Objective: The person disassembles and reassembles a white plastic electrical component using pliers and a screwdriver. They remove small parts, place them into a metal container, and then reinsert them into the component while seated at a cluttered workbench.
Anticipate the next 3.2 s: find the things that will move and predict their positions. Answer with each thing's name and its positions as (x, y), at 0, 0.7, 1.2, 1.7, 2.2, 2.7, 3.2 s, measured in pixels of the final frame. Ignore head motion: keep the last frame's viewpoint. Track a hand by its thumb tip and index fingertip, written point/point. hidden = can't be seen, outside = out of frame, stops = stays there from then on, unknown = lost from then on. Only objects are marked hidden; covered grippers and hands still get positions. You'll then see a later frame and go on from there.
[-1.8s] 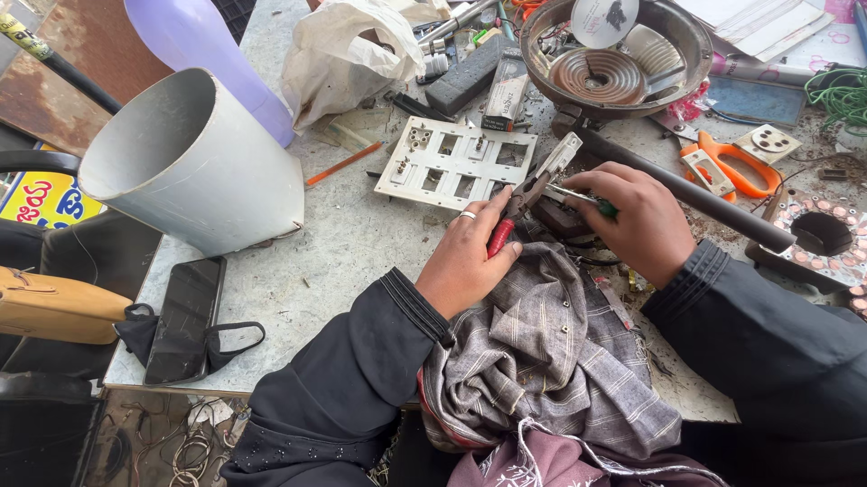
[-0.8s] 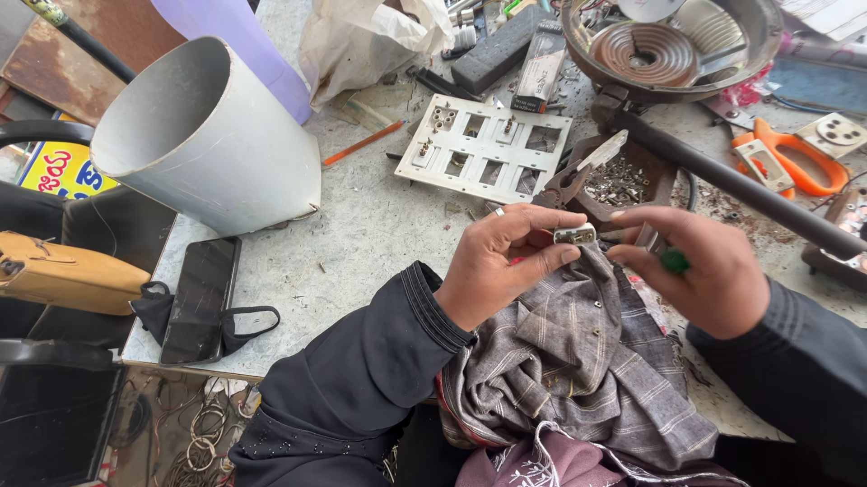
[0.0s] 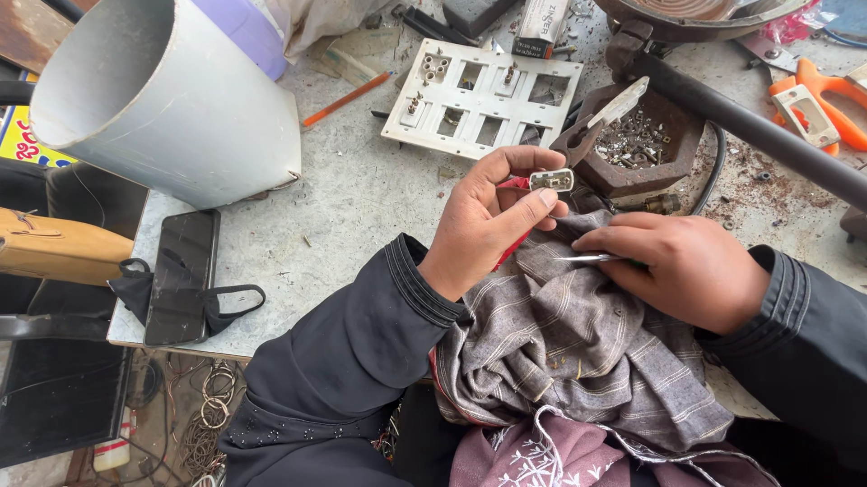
green-handled screwdriver: (607, 257) (619, 261) (726, 162) (648, 229) (649, 230) (643, 232) (614, 223)
small white switch body: (551, 180) (571, 174) (583, 197) (556, 178) (547, 172) (549, 176) (554, 183)
left hand: (546, 196)/(556, 163) (570, 191)/(577, 155) (578, 223)/(589, 182) (548, 199)/(560, 155) (536, 185)/(553, 140) (542, 191)/(558, 141) (551, 195)/(567, 167)
right hand: (601, 275)/(574, 245) (630, 275)/(623, 249) (697, 184)/(699, 129) (643, 256)/(612, 182) (647, 257)/(617, 190) (648, 262)/(610, 195) (648, 255)/(594, 202)

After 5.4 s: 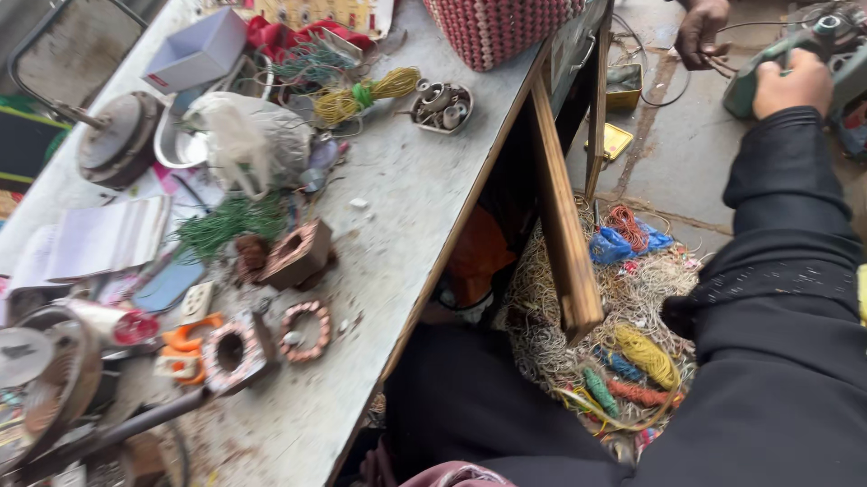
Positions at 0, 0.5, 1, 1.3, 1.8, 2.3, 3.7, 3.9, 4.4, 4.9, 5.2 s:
green-handled screwdriver: hidden (675, 74) (603, 139) (551, 186) (432, 293) outside outside outside outside outside outside
bunch of thin metal rods: hidden hidden hidden (478, 257) (401, 280) stops
right hand: (765, 58)/(782, 50) (692, 63)/(719, 50) (661, 170)/(669, 146) (492, 298)/(490, 271) (406, 326)/(405, 296) outside outside outside outside outside outside

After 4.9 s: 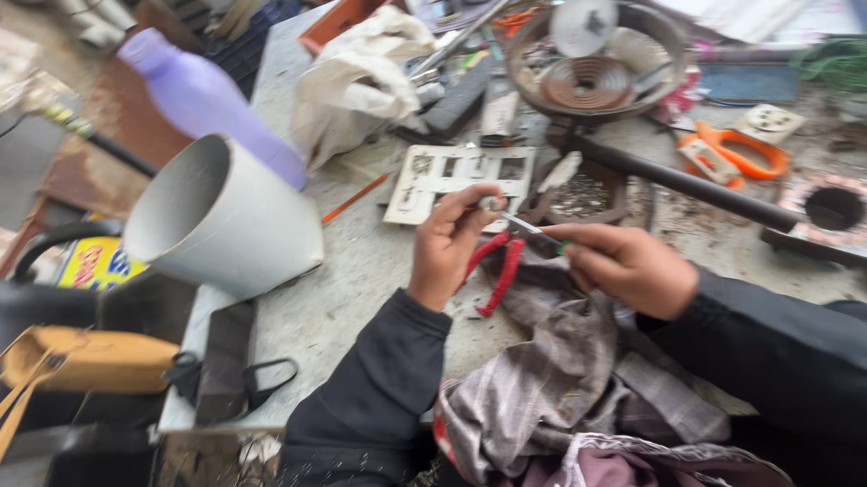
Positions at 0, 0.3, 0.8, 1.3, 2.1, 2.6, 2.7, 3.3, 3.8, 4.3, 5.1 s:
green-handled screwdriver: (555, 243) (557, 237) (560, 224) (556, 231) (576, 223) (581, 223) (582, 220) (550, 258) (549, 256) (573, 262) (590, 246)
small white switch body: (492, 203) (485, 195) (471, 205) (465, 214) (490, 209) (502, 215) (505, 217) (519, 226) (531, 234) (492, 228) (517, 233)
left hand: (485, 216)/(491, 194) (485, 206)/(492, 182) (472, 210)/(470, 197) (466, 218)/(465, 203) (484, 215)/(485, 193) (494, 222)/(499, 197) (496, 222)/(501, 198) (516, 247)/(523, 222) (510, 232)/(519, 211) (485, 225)/(504, 204) (508, 235)/(523, 220)
right hand: (572, 255)/(544, 235) (587, 261)/(559, 218) (585, 247)/(577, 213) (585, 247)/(576, 218) (599, 253)/(583, 218) (600, 236)/(578, 211) (603, 231)/(592, 211) (569, 262)/(563, 239) (568, 258)/(553, 224) (566, 272)/(551, 256) (569, 267)/(557, 248)

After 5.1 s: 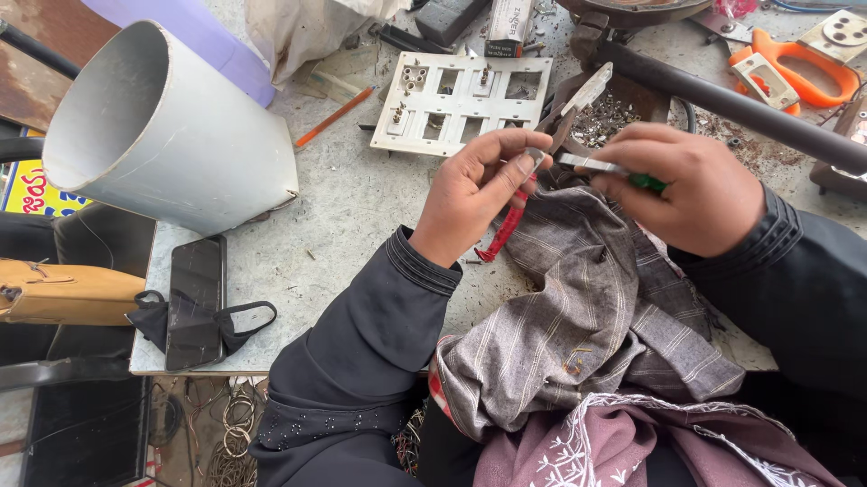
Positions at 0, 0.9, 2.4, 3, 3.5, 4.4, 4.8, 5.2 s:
red-handled pliers: (524, 192) (524, 192) (524, 192) (524, 192) (524, 192) (525, 172) (528, 171) (519, 172)
green-handled screwdriver: (626, 174) (570, 198) (614, 192) (678, 114) (674, 115) (583, 97) (595, 106) (702, 46)
small white switch body: (538, 158) hidden (558, 215) (555, 223) (562, 204) hidden hidden hidden
small white rectangular switch plate: (588, 89) (588, 89) (588, 89) (588, 89) (588, 89) hidden hidden (652, 34)
left hand: (526, 161)/(545, 142) (528, 207)/(544, 189) (549, 217)/(548, 208) (549, 229)/(551, 208) (552, 204)/(570, 181) (549, 165)/(548, 99) (550, 168)/(554, 103) (541, 168)/(548, 103)
right hand: (597, 200)/(584, 177) (581, 206)/(559, 179) (589, 215)/(585, 199) (653, 116)/(654, 94) (645, 117)/(650, 104) (608, 107)/(579, 77) (616, 99)/(603, 85) (668, 51)/(679, 23)

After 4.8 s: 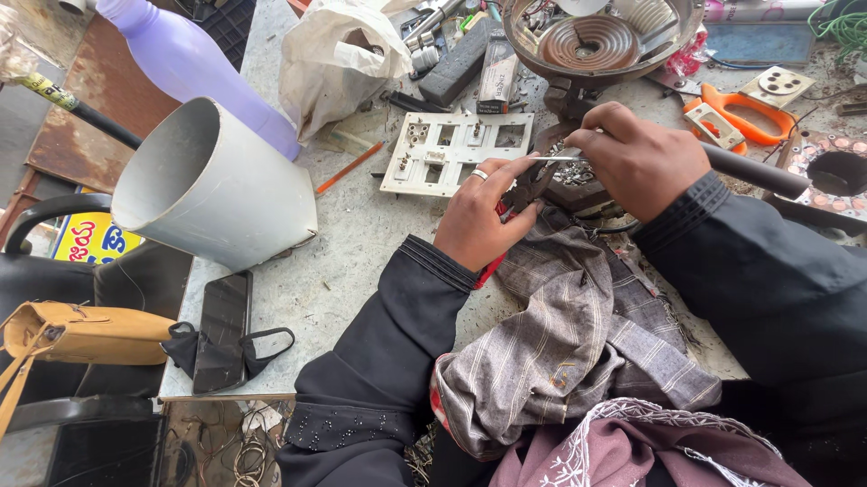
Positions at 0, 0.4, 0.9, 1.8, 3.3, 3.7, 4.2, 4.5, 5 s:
red-handled pliers: (512, 210) (500, 209) (495, 234) (495, 234) (495, 234) (495, 234) (502, 215) stops
green-handled screwdriver: (572, 158) (652, 111) (583, 237) (612, 202) (612, 194) (580, 273) stops
small white rectangular switch plate: hidden (614, 102) (566, 199) (546, 179) (532, 185) (560, 190) (583, 149) (572, 157) (575, 156)
left hand: (535, 209)/(534, 156) (527, 209)/(529, 156) (548, 232)/(552, 182) (527, 209)/(529, 182) (507, 188)/(509, 176) (520, 193)/(520, 183) (503, 226)/(491, 199) (508, 233)/(493, 216) (513, 239)/(497, 225)
right hand: (588, 153)/(576, 141) (625, 115)/(630, 95) (596, 204)/(577, 194) (570, 218)/(562, 191) (584, 215)/(589, 182) (572, 217)/(577, 177) (610, 148)/(599, 139) (607, 148)/(593, 139) (603, 144)/(591, 137)

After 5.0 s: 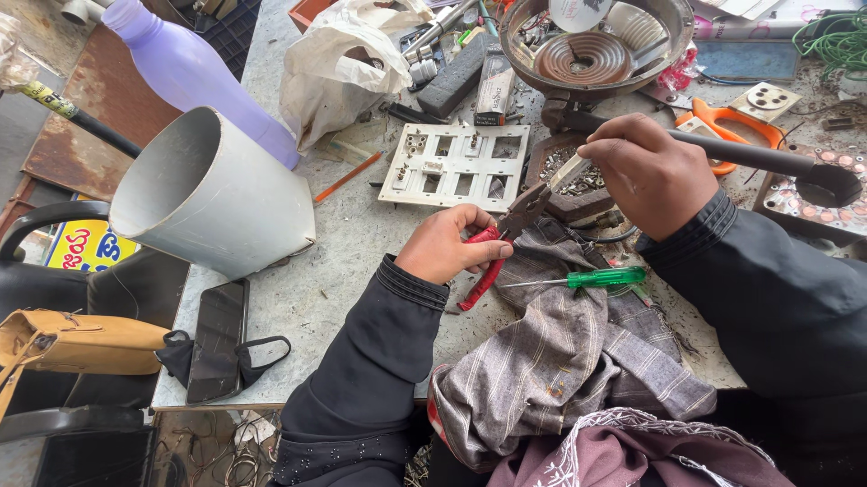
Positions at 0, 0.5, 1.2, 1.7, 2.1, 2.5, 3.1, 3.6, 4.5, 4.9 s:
red-handled pliers: (501, 233) (502, 232) (493, 212) (472, 194) (469, 201) (466, 198) (451, 214) (454, 226) (466, 236) (468, 237)
small white rectangular switch plate: (569, 170) (565, 173) (540, 130) (505, 109) (530, 159) (546, 170) (553, 189) (564, 197) (576, 202) (577, 201)
dark long-handled hammer: (691, 143) (691, 143) (691, 143) (684, 141) (687, 138) (682, 135) (682, 193) (678, 180) (741, 209) (739, 213)
left hand: (509, 251)/(494, 237) (510, 252)/(496, 237) (509, 233)/(485, 206) (490, 207)/(461, 184) (451, 206)/(451, 189) (456, 194)/(461, 185) (464, 182)/(472, 177) (477, 183)/(481, 181) (490, 184)/(494, 184) (488, 185)/(492, 188)
right hand: (596, 159)/(584, 152) (593, 169)/(582, 163) (628, 147)/(623, 103) (649, 150)/(646, 115) (651, 144)/(649, 111) (659, 145)/(656, 116) (678, 213)/(687, 150) (669, 232)/(667, 202) (661, 232)/(657, 217) (669, 253)/(663, 204)

